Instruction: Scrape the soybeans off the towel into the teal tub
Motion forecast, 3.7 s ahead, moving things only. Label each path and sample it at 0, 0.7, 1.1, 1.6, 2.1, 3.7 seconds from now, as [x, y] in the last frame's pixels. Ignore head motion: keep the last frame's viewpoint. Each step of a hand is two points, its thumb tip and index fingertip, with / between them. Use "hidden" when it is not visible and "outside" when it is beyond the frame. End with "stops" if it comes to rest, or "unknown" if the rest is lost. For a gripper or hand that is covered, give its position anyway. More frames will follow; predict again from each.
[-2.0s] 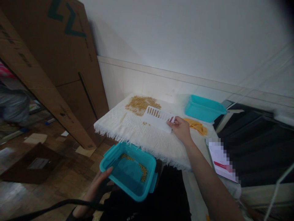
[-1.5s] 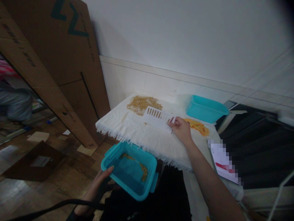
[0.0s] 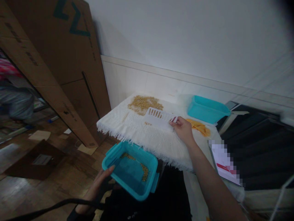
white slotted plastic scraper: [160, 120] [160, 120] [163, 121] [162, 125] [162, 127] [168, 121]
right hand: [169, 121]/[170, 121] [168, 121]/[171, 121] [170, 122]/[173, 123] [170, 130]/[172, 131] [171, 133]/[172, 133] [177, 125]/[178, 127]

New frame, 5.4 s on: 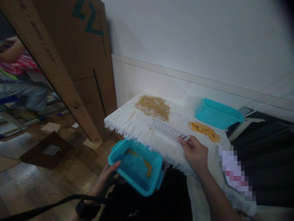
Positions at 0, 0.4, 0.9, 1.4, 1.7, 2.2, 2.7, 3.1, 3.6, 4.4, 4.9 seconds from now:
white slotted plastic scraper: [169, 133] [166, 137] [162, 150] [173, 132] [167, 123] [168, 125] [166, 133] [162, 138] [173, 122] [172, 120] [170, 120]
right hand: [179, 138]/[180, 138] [177, 142]/[176, 142] [176, 155]/[170, 154] [183, 139]/[183, 138] [175, 128]/[177, 130] [177, 131]/[178, 131] [175, 136]/[176, 137] [173, 141]/[172, 142] [182, 126]/[183, 127] [181, 124]/[183, 124] [179, 124]/[180, 125]

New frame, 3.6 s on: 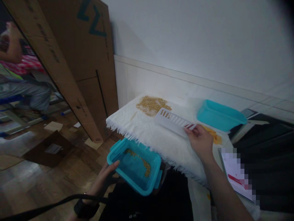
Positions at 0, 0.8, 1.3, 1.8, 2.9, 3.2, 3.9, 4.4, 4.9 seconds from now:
teal plastic tub with handles: [135, 166] [135, 167] [135, 167] [135, 167] [135, 166] [135, 166] [132, 164] [130, 162] [130, 162]
white slotted plastic scraper: [174, 123] [173, 121] [171, 121] [169, 122] [164, 129] [167, 131] [164, 138] [156, 139] [157, 141]
right hand: [184, 127]/[185, 128] [182, 125]/[184, 125] [180, 125]/[181, 126] [178, 125]/[179, 125] [174, 131]/[175, 131] [177, 132]/[178, 133] [171, 152]/[171, 150] [165, 153]/[163, 152] [165, 157]/[163, 156]

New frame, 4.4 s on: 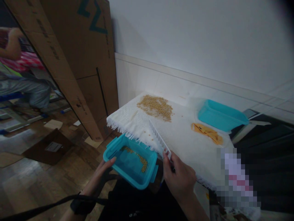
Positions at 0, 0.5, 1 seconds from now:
white slotted plastic scraper: [158, 139] [159, 140] [156, 151]
right hand: [167, 153]/[164, 152] [167, 157]/[165, 156] [167, 167]/[163, 162]

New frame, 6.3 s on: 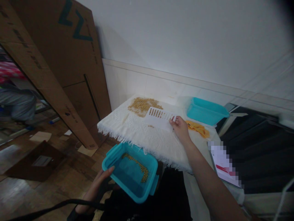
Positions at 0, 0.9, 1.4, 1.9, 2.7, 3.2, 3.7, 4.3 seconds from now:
white slotted plastic scraper: [161, 118] [159, 123] [158, 139] [156, 140] [153, 152] [168, 121] [154, 116] [156, 110]
soybeans: [144, 106] [144, 106] [144, 106] [144, 106] [144, 106] [144, 106] [144, 106] [136, 104]
left hand: [112, 165]/[117, 159] [115, 165]/[116, 158] [116, 165]/[119, 157] [116, 164]/[119, 156] [117, 162]/[120, 156] [118, 163]/[119, 155] [116, 165]/[118, 161] [114, 167]/[116, 163]
right hand: [168, 120]/[171, 120] [168, 128]/[167, 127] [169, 141]/[162, 139] [167, 142]/[162, 141] [167, 155]/[158, 152] [177, 128]/[177, 126] [161, 117]/[164, 118] [162, 110]/[165, 110]

